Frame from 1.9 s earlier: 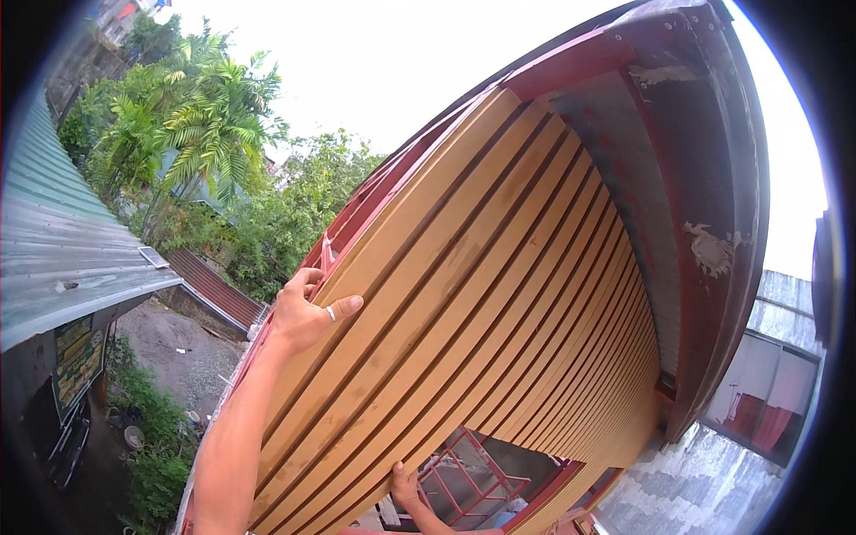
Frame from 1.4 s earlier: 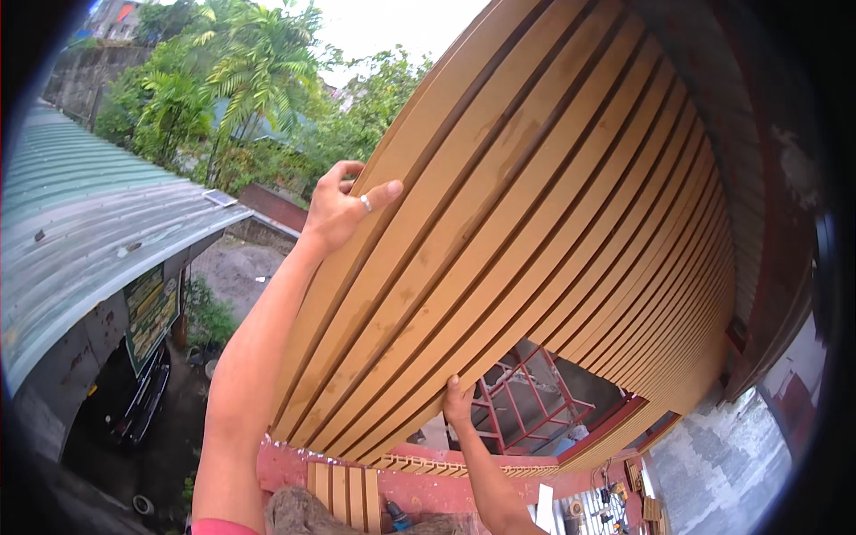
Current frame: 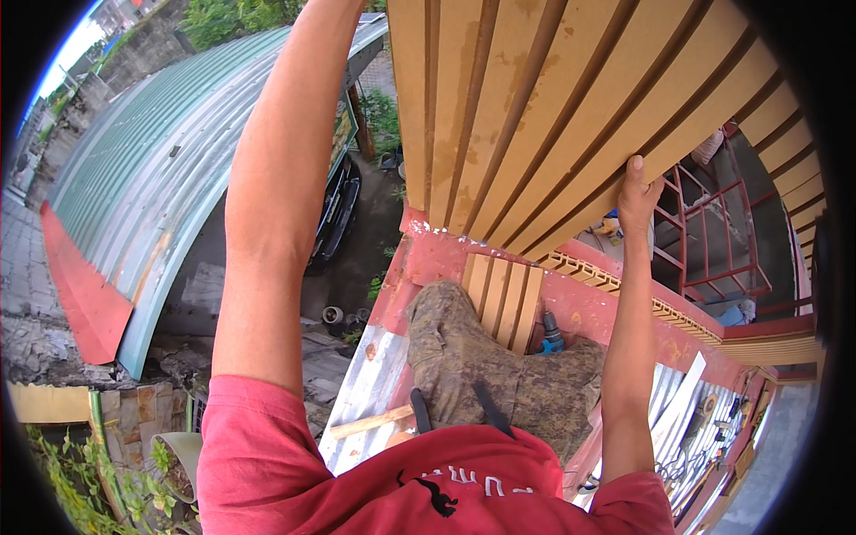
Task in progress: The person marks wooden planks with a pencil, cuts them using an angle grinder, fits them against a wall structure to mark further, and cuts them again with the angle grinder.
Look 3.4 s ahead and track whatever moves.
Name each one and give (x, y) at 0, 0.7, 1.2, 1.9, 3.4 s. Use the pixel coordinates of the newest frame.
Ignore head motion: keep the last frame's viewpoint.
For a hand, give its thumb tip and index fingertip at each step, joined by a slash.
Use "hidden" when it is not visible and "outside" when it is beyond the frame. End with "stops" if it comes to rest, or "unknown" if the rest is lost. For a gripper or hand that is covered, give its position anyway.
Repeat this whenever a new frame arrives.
tan fluted wooden plank: (468, 107) (469, 107) (466, 102) outside outside
right hand: (632, 153)/(632, 145) (634, 153)/(632, 146) (634, 156)/(632, 150) (621, 170)/(623, 158) (618, 162)/(620, 152)

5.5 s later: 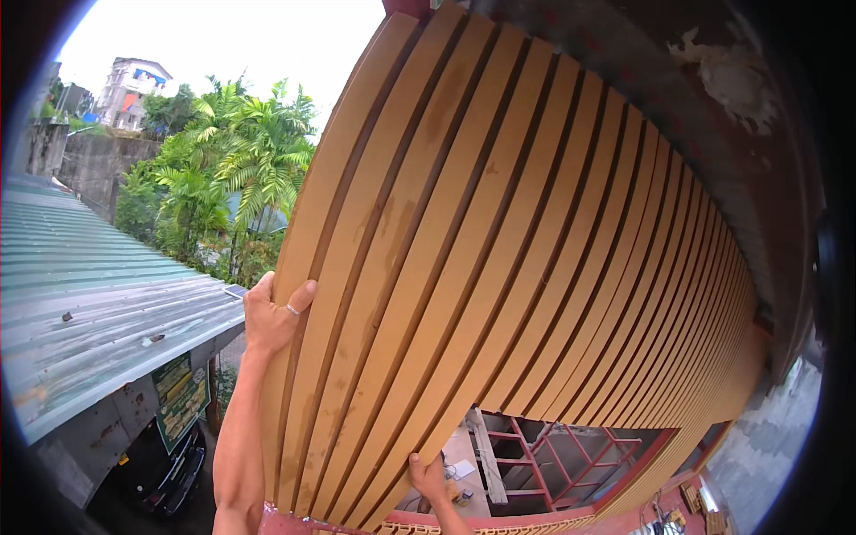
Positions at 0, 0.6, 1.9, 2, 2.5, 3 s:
tan fluted wooden plank: (348, 267) (340, 293) (338, 280) (335, 278) (343, 271) (350, 268)
left hand: (314, 283)/(297, 283) (332, 295)/(314, 289) (317, 298)/(299, 297) (316, 297)/(298, 296) (327, 308)/(302, 309) (334, 319)/(303, 320)

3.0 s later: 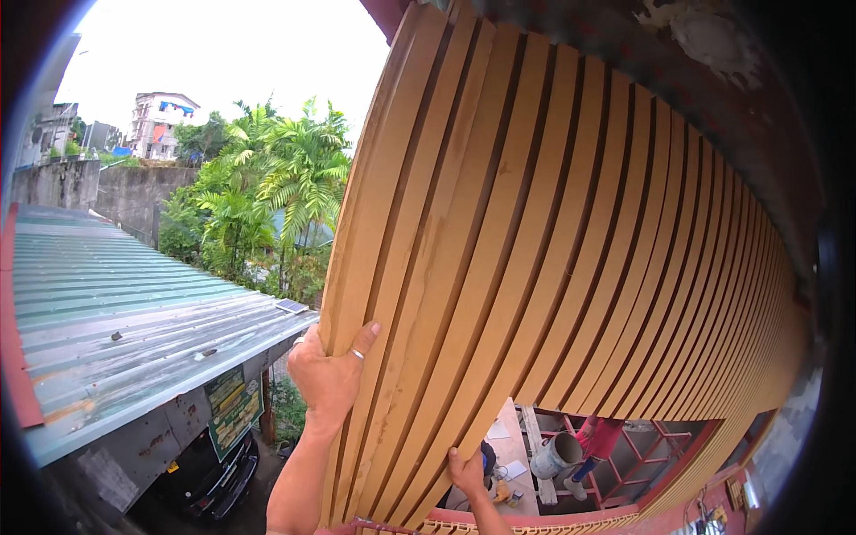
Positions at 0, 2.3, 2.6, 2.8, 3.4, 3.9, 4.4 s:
red carpenter pencil: hidden hidden (644, 494) (519, 251) (483, 2) outside outside
left hand: (371, 322)/(343, 324) (372, 304)/(343, 307) (368, 305)/(341, 306) (366, 305)/(338, 306) (371, 306)/(342, 307) (377, 306)/(343, 313) (369, 306)/(341, 306)

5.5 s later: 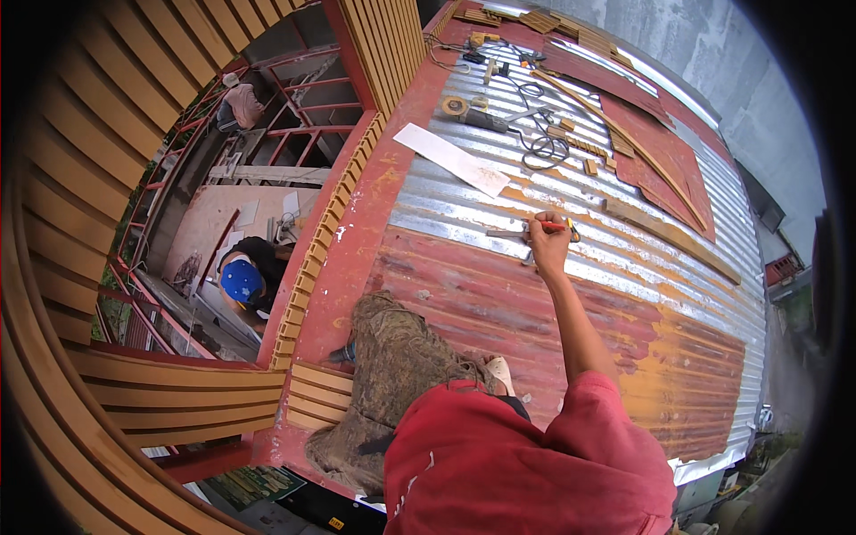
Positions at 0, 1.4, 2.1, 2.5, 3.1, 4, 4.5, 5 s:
tan fluted wooden plank: (67, 428) (474, 272) (473, 287) (487, 279) (501, 273) stops
red carpenter pencil: (550, 226) hidden (634, 356) (639, 184) (663, 163) hidden hidden hidden
gray corded angle grinder: (475, 116) (475, 116) (475, 116) (475, 116) (475, 116) (498, 131) (510, 140) (463, 122)
left hand: outside (466, 288)/(451, 276) (478, 276)/(459, 267) (472, 282)/(450, 258) (481, 206)/(466, 191) (489, 123)/(481, 136) (546, 118)/(536, 117) (467, 113)/(464, 119)
right hand: (531, 220)/(534, 220) (603, 375)/(612, 386) (612, 374)/(625, 376) (640, 194)/(640, 180) (666, 173)/(654, 159) unknown

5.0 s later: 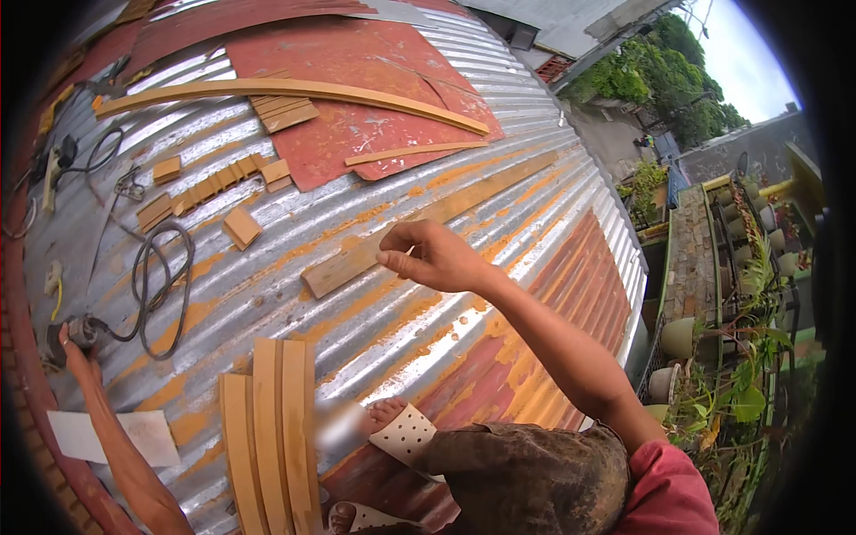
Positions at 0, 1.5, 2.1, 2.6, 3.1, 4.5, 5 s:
tan fluted wooden plank: (274, 475) (274, 475) (274, 475) (274, 475) (274, 475) (300, 486) (300, 487)
gray corded angle grinder: (72, 337) (524, 268) (356, 311) (330, 336) (293, 336) (282, 357) (279, 359)
left hand: (63, 323)/(71, 320) (545, 371)/(518, 331) (446, 369)/(382, 335) (432, 378)/(371, 363) (291, 422)/(248, 417) (281, 482)/(258, 494) (280, 480)/(257, 495)
right hand: (383, 259)/(388, 256) (530, 282)/(537, 244) (361, 290)/(357, 288) (334, 317)/(332, 313) (298, 329)/(296, 311) (297, 365)/(304, 329) (294, 369)/(301, 333)

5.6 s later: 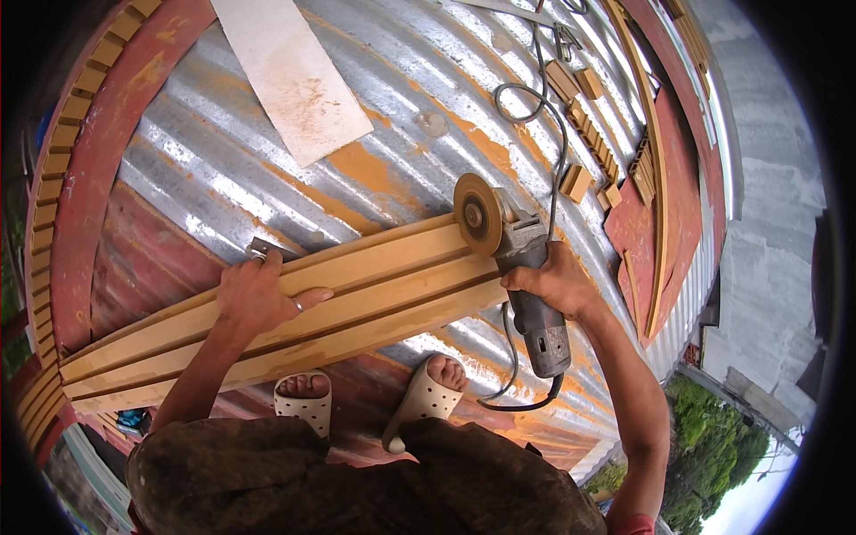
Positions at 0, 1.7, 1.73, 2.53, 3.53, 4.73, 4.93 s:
tan fluted wooden plank: (301, 312) (294, 313) (293, 313) (285, 318) stops

